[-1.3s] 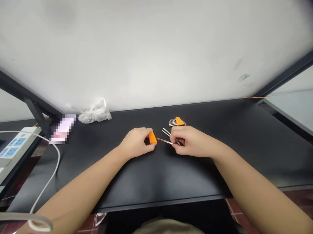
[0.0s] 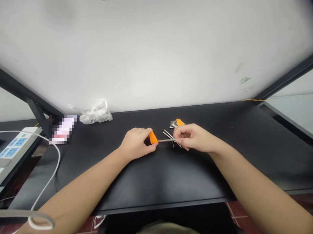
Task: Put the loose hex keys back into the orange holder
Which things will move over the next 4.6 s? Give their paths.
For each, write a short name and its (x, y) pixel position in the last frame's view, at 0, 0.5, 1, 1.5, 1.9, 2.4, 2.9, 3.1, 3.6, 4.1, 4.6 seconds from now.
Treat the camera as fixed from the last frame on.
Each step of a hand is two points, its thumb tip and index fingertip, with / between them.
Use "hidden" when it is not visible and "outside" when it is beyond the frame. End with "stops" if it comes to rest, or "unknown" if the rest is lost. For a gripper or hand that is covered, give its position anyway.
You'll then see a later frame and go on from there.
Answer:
largest silver hex key: (167, 140) (157, 144) (157, 141) (156, 141) (157, 142) hidden hidden hidden hidden hidden hidden
large silver hex key: hidden (167, 133) (171, 136) (165, 136) (165, 137) (159, 142) hidden hidden hidden hidden hidden
medium silver hex key: hidden hidden hidden (170, 137) (170, 137) (170, 136) (170, 135) (169, 135) (166, 139) (163, 142) (160, 141)
right hand: (177, 142)/(181, 143) (165, 143)/(170, 149) (178, 141)/(179, 143) (175, 139)/(177, 142) (171, 139)/(172, 142) (158, 143)/(162, 144) (176, 139)/(176, 140) (176, 139)/(177, 141) (174, 143)/(176, 144) (164, 139)/(165, 139) (159, 140)/(163, 143)

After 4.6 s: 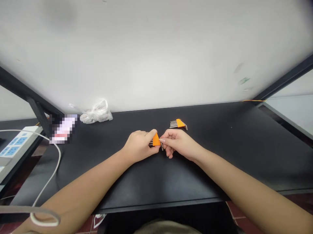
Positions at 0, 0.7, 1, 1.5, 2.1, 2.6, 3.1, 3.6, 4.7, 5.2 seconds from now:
medium silver hex key: hidden (182, 138) (182, 138) (178, 138) (168, 136) (166, 136) (160, 140) (160, 139) hidden hidden
left hand: (157, 144)/(155, 139) (158, 147)/(159, 134) (158, 147)/(159, 135) (158, 148)/(160, 136) (158, 147)/(161, 135) (157, 147)/(160, 136) (158, 147)/(161, 136) (159, 148)/(160, 137) (158, 144)/(158, 131) (158, 145)/(159, 132)
right hand: (159, 139)/(163, 143) (184, 132)/(184, 134) (185, 137)/(184, 138) (184, 144)/(184, 144) (171, 136)/(169, 132) (171, 136)/(168, 133) (165, 142)/(159, 141) (163, 143)/(161, 137) (183, 145)/(183, 146) (183, 146)/(183, 147)

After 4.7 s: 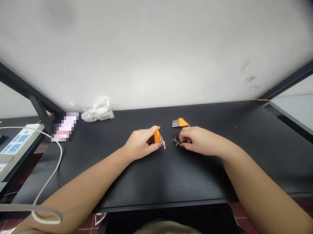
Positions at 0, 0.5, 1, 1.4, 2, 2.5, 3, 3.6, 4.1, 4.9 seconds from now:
orange hex key holder: (157, 136) (158, 138) (160, 142) (160, 142) (159, 142) (159, 141) (161, 144) (160, 143) (161, 143) (161, 140)
small silver hex key: (180, 143) (177, 141) (170, 138) (168, 137) (168, 139) (167, 137) (165, 140) (164, 140) (164, 139) hidden
left hand: (160, 144)/(160, 131) (160, 145)/(161, 131) (161, 149)/(165, 135) (161, 149)/(165, 135) (161, 148)/(164, 135) (161, 148)/(163, 133) (163, 152)/(167, 137) (162, 150)/(166, 134) (162, 149)/(166, 135) (161, 146)/(166, 129)
right hand: (186, 145)/(186, 146) (185, 145)/(185, 147) (174, 139)/(171, 138) (175, 139)/(173, 139) (176, 143)/(174, 145) (174, 140)/(175, 142) (169, 144)/(164, 143) (168, 142)/(165, 145) (166, 141)/(165, 143) (162, 144)/(161, 142)

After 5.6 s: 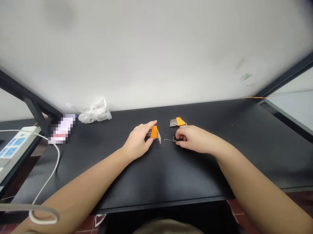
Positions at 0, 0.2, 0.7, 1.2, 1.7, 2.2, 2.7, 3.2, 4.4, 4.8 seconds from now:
orange hex key holder: (155, 133) (154, 132) (158, 137) (159, 137) (159, 137) (159, 138) (160, 138) (158, 138) (157, 135) (158, 135)
thin silver hex key: (175, 138) (176, 139) (172, 129) (167, 132) (166, 132) (166, 132) (166, 132) (164, 133) (159, 130) (160, 131)
left hand: (152, 137)/(156, 123) (152, 136)/(155, 125) (157, 142)/(161, 131) (159, 143)/(161, 132) (161, 145)/(161, 132) (162, 145)/(161, 133) (162, 145)/(161, 132) (162, 146)/(160, 133) (161, 143)/(159, 130) (160, 144)/(158, 129)
right hand: (181, 142)/(182, 142) (184, 143)/(183, 145) (174, 135)/(170, 124) (172, 132)/(171, 132) (173, 133)/(172, 133) (173, 133)/(171, 134) (173, 135)/(170, 136) (169, 136)/(169, 136) (169, 139)/(158, 129) (170, 139)/(160, 132)

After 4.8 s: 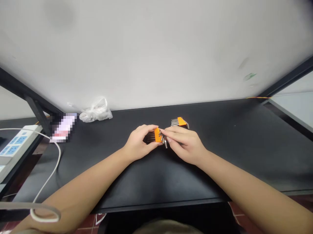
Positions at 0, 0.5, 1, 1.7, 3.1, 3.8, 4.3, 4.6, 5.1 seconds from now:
orange hex key holder: (158, 135) (157, 135) (155, 132) (158, 137) (159, 139) (159, 138) (159, 137) (157, 135) (146, 127)
tiny silver hex key: hidden hidden (167, 138) (165, 132) (163, 134) (162, 133) (162, 132) (159, 130) hidden
left hand: (161, 144)/(158, 129) (160, 142)/(158, 128) (155, 138)/(156, 127) (158, 142)/(161, 131) (161, 144)/(164, 134) (159, 143)/(162, 131) (160, 143)/(161, 130) (158, 141)/(159, 129) (148, 132)/(146, 121)
right hand: (171, 140)/(160, 132) (170, 142)/(157, 132) (169, 140)/(168, 140) (171, 133)/(169, 133) (165, 137)/(164, 135) (167, 137)/(160, 135) (167, 135)/(161, 135) (166, 140)/(156, 133) (185, 128)/(178, 119)

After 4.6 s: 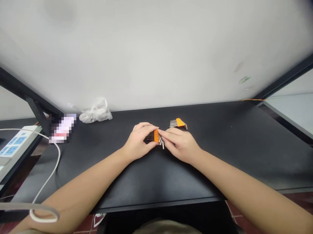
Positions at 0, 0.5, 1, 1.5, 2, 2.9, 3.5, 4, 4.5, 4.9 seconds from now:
orange hex key holder: (156, 136) (146, 128) (145, 125) stops
orange hex key holder: (180, 123) (179, 123) (161, 140) (161, 141) (159, 139) (159, 138) (157, 138) stops
bunch of silver hex keys: (173, 124) (172, 124) (155, 143) (155, 142) (154, 140) (171, 134) (178, 142) stops
left hand: (157, 142)/(159, 130) (147, 133)/(146, 122) (161, 148)/(159, 137) (163, 149)/(161, 138) (161, 146)/(160, 138) (161, 146)/(157, 137) (158, 145)/(155, 135) stops
right hand: (166, 140)/(156, 134) (183, 129)/(176, 120) (165, 147)/(158, 134) (164, 146)/(159, 139) (162, 143)/(162, 139) (173, 119)/(177, 129) (170, 130)/(177, 136) (171, 128)/(177, 131) (186, 136)/(180, 133) (186, 136)/(184, 137)

